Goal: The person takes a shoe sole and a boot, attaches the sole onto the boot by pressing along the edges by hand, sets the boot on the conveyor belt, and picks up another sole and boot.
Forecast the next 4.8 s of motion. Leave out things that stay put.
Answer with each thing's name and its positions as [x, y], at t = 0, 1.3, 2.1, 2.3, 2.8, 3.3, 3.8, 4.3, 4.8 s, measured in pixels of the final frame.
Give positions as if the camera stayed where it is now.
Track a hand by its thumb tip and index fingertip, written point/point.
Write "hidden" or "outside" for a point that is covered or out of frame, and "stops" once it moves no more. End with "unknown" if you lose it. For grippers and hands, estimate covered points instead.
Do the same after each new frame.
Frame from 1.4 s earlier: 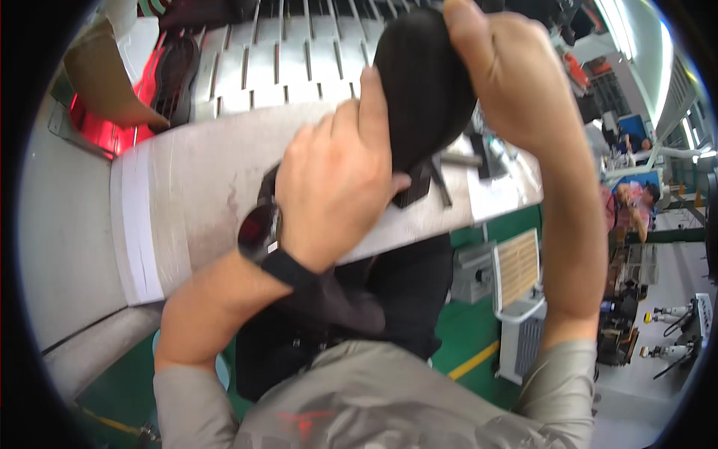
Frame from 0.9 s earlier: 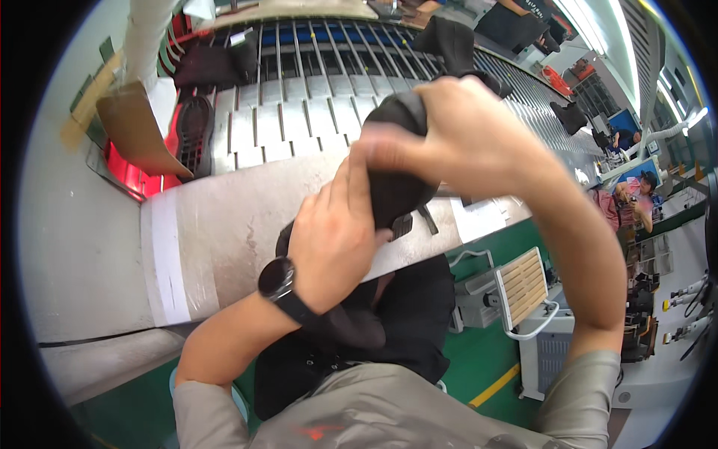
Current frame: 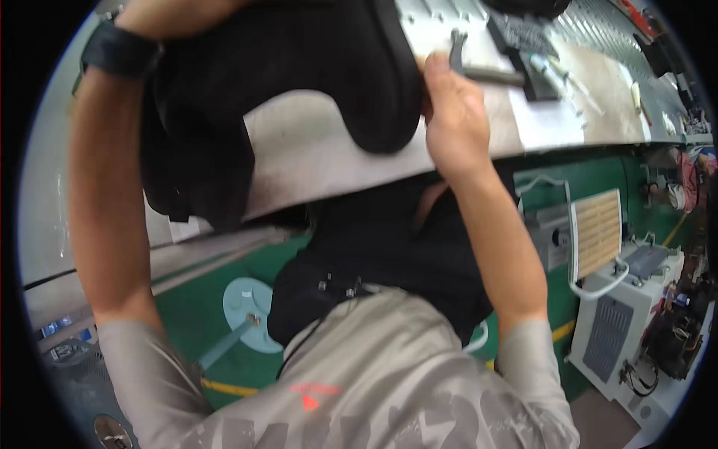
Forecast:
black suede boot: [269, 67] [285, 71] [295, 71] [293, 66] [306, 69] [347, 47] [378, 167] [310, 241] [278, 185]
black rubber sole: [402, 62] [373, 50] [414, 41] [408, 37] [409, 23] [448, 31] [513, 157] [470, 216] [442, 171]
left hand: outside [306, 12]/[265, 3] [338, 27]/outside [334, 22]/outside [343, 43]/outside [355, 105]/outside [372, 245]/[370, 97] [372, 272]/[371, 215] [340, 225]/[361, 158]
right hand: [432, 53]/[388, 77] [344, 111]/[377, 47] outside outside outside outside [571, 246]/[495, 36] [505, 273]/[496, 231] [433, 260]/[446, 226]

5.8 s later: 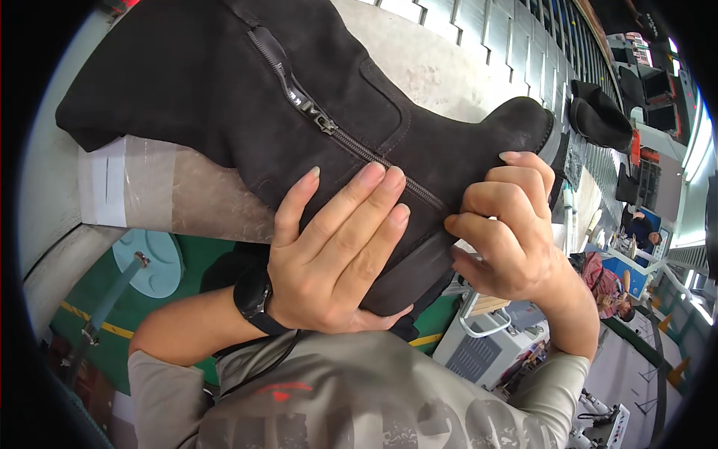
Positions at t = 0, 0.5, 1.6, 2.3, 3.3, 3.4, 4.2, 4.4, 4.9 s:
black suede boot: [303, 123] [306, 121] [313, 103] [316, 90] [352, 149] [357, 148] [369, 155] [378, 166] [365, 141]
black rubber sole: [449, 241] [449, 245] [471, 213] [476, 200] [457, 211] [457, 210] [469, 219] [475, 232] [474, 241]
left hand: [407, 289]/[398, 198] [403, 290]/[422, 237] [443, 255]/[481, 108] [459, 224]/[474, 115] [472, 75]/[400, 59] [479, 76]/[405, 66] [478, 81]/[415, 65] [480, 82]/[418, 64] [398, 314]/[493, 192]
right hand: [457, 242]/[455, 217] [455, 245]/[454, 222] [508, 180]/[525, 132] [561, 163]/[551, 121] [538, 154]/[505, 131] [555, 145]/[521, 114] [536, 164]/[511, 132] [460, 290]/[477, 220] [448, 275]/[464, 289]

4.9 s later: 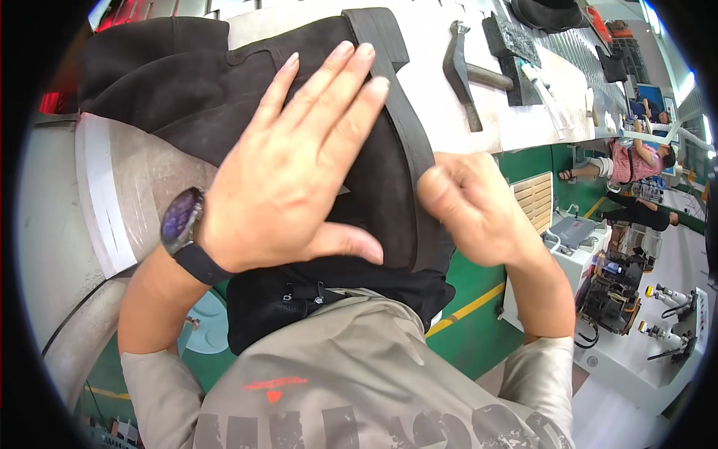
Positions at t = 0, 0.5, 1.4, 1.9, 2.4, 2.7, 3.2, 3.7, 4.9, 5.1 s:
black suede boot: [258, 101] [275, 106] [279, 124] [278, 94] [420, 258] [379, 280] [353, 263] [440, 239] [437, 253] [535, 231]
black rubber sole: [413, 135] [405, 107] [410, 148] [429, 124] [637, 146] [483, 197] [408, 171] [375, 237] hidden hidden
left hand: [378, 245]/[388, 76] [387, 269]/[428, 108] [357, 177]/[384, 126] [413, 205]/[468, 195] unknown
right hand: [400, 179]/[448, 197] [414, 156]/[447, 193] [439, 89]/[398, 40] [475, 151]/[427, 120] [418, 207]/[505, 189] [381, 264]/[448, 222] [362, 265]/[393, 212] [425, 273]/[418, 221] [397, 260]/[416, 202] [567, 248]/[582, 183]

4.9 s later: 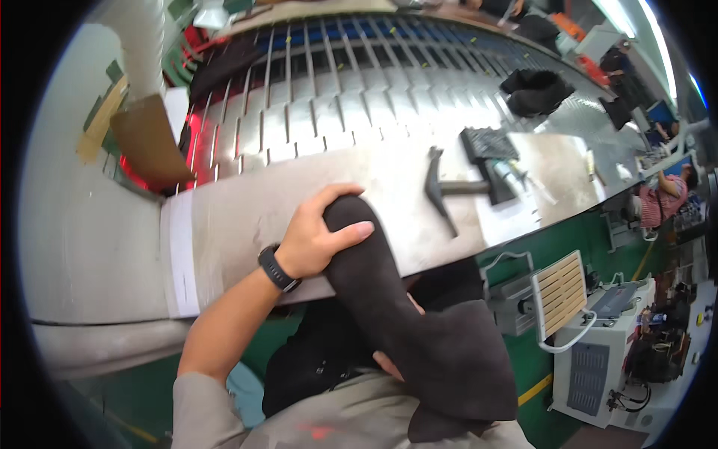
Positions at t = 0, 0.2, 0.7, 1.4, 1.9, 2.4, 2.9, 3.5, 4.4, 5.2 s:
black suede boot: [415, 331] [480, 303] [429, 43] [399, 72] stops
black rubber sole: hidden hidden [420, 106] [373, 102] stops
left hand: [365, 228]/[361, 192] [369, 198]/[363, 187] [362, 187]/[361, 189] [373, 226]/[365, 214] [368, 214]/[360, 197] [356, 215]/[355, 198] [356, 218]/[358, 208] [357, 226]/[359, 215] [351, 229]/[354, 213] [345, 233]/[346, 218]
right hand: [388, 338]/[398, 295] [494, 308]/[511, 254] outside/[436, 0] [344, 146]/[359, 146] [342, 145]/[356, 149] [336, 149]/[349, 149] [333, 149]/[347, 150] [331, 150]/[345, 149] [324, 153]/[339, 148] [320, 157]/[334, 148]

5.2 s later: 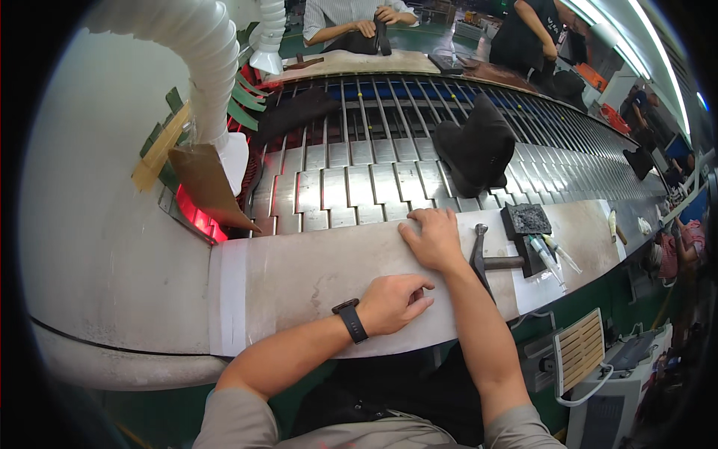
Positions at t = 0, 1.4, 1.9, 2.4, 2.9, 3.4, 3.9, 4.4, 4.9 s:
black rubber sole: [251, 174] [251, 174] [251, 174] [251, 174] [251, 174] [251, 174] [251, 174] [251, 174] [277, 177]
left hand: [429, 298]/[429, 285] [420, 299]/[419, 287] [417, 299]/[418, 288] [417, 300]/[416, 290] [414, 303]/[412, 291] [409, 305]/[407, 292] [406, 305]/[405, 293] [326, 194]/[308, 177] [283, 187]/[264, 180]
right hand: [403, 223]/[413, 214] [393, 224]/[404, 216] [393, 224]/[403, 217] [391, 225]/[402, 216] [387, 222]/[398, 213] [382, 225]/[393, 216] [380, 226]/[392, 216] [380, 223]/[391, 215] [374, 220]/[385, 213]

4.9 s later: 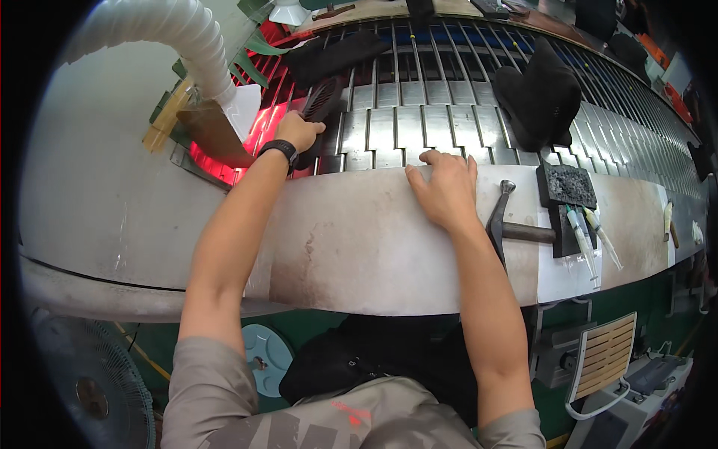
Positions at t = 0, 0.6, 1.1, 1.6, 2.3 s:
black rubber sole: [314, 118] [380, 212] [373, 211] [370, 206] [386, 176]
black suede boot: [333, 55] [333, 55] [333, 55] [333, 55] [345, 64]
left hand: [323, 127]/[304, 121] [403, 394]/[437, 385] [380, 342]/[384, 324] [317, 249]/[338, 248] [303, 52]/[277, 49]
right hand: [412, 165]/[427, 158] [415, 154]/[424, 152] [415, 155]/[424, 154] [417, 160]/[426, 156] [406, 175]/[413, 165]

